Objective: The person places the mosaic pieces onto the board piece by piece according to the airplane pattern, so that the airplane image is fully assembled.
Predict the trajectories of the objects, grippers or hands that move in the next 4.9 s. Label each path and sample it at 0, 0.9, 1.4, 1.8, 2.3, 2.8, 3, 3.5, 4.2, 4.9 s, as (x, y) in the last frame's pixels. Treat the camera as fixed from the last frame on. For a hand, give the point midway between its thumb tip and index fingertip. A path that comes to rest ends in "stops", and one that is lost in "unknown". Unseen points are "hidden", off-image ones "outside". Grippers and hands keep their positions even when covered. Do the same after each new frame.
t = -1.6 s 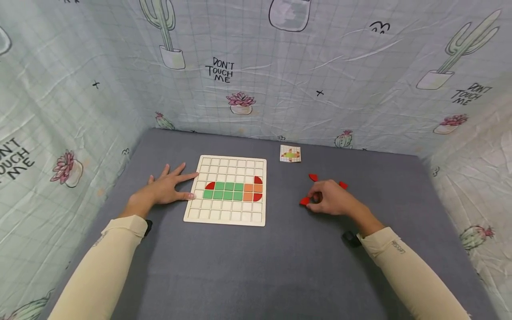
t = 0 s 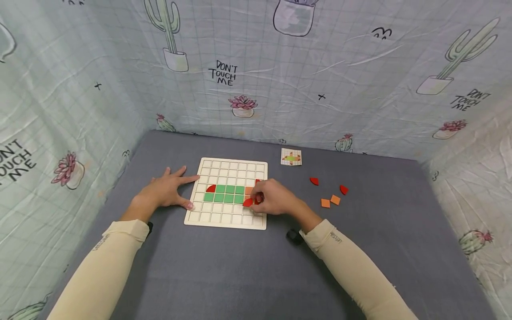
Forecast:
red quarter-circle mosaic piece: (248, 203) (221, 199) (209, 196) (204, 196) (201, 196) stops
right hand: (251, 205) (225, 201) (212, 198) (207, 198) (204, 198) stops

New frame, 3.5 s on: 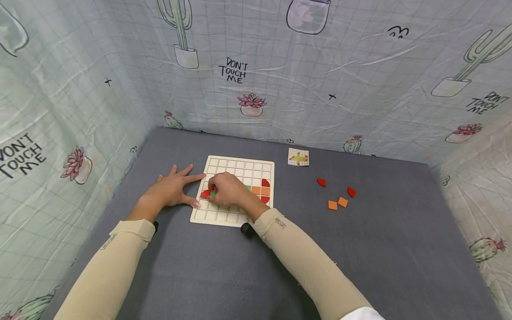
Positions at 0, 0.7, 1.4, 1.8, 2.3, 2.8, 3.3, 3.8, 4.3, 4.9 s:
right hand: (207, 195) (206, 196) (206, 196) (205, 195) (222, 191) (271, 188) (325, 198) (330, 207) (333, 209) (333, 211)

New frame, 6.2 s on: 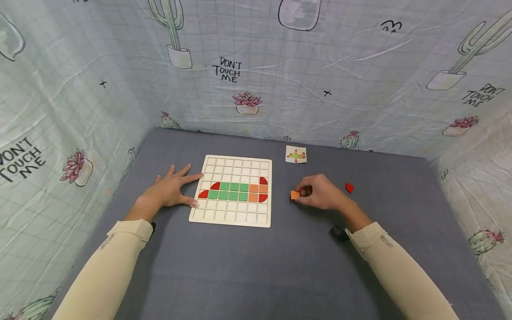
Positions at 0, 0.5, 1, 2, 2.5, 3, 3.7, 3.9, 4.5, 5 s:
orange square mosaic piece: (295, 195) (279, 191) (266, 188) (250, 185) (241, 182) (237, 178) stops
right hand: (295, 199) (278, 194) (265, 191) (248, 188) (239, 184) (235, 182) (233, 180) (229, 178) (240, 174) (290, 175)

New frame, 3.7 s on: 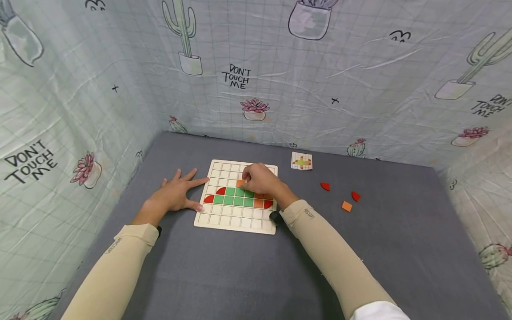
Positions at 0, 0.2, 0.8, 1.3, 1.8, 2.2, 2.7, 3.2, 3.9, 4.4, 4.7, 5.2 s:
red quarter-circle mosaic piece: (326, 187) (326, 187) (326, 187) (325, 185) (325, 184) (325, 186) (324, 185) (314, 185) (294, 182) (286, 180) (282, 180) (275, 179)
right hand: (239, 185) (235, 182) (246, 179) (295, 182) (325, 186) (324, 184) (327, 189) (315, 188) (296, 186) (287, 184) (283, 183) (276, 183)

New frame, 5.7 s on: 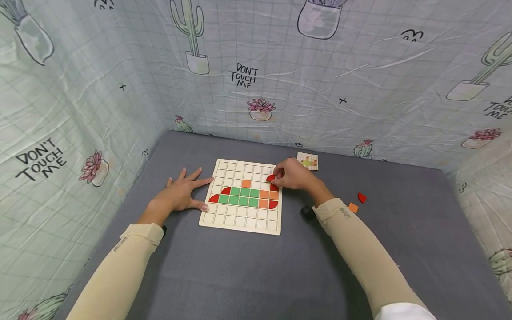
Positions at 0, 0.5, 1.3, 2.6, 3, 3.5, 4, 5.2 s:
red quarter-circle mosaic piece: (270, 179) (256, 176) (247, 175) stops
orange square mosaic piece: (353, 208) (353, 208) (353, 208) (353, 207) (347, 209) (330, 208) (313, 210) (274, 211)
right hand: (272, 181) (257, 179) (245, 175) (356, 210) (351, 212) (333, 213) (317, 215) (276, 216)

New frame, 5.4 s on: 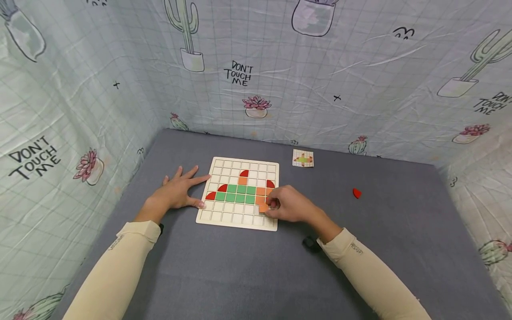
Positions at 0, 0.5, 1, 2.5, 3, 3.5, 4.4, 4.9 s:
orange square mosaic piece: (264, 208) (245, 207) (239, 207) stops
red quarter-circle mosaic piece: (357, 193) (357, 193) (357, 193) (357, 192) (350, 194) (332, 195) (309, 199) (294, 204)
right hand: (265, 212) (248, 211) (240, 211) (356, 195) (350, 198) (332, 200) (309, 205) (294, 208)

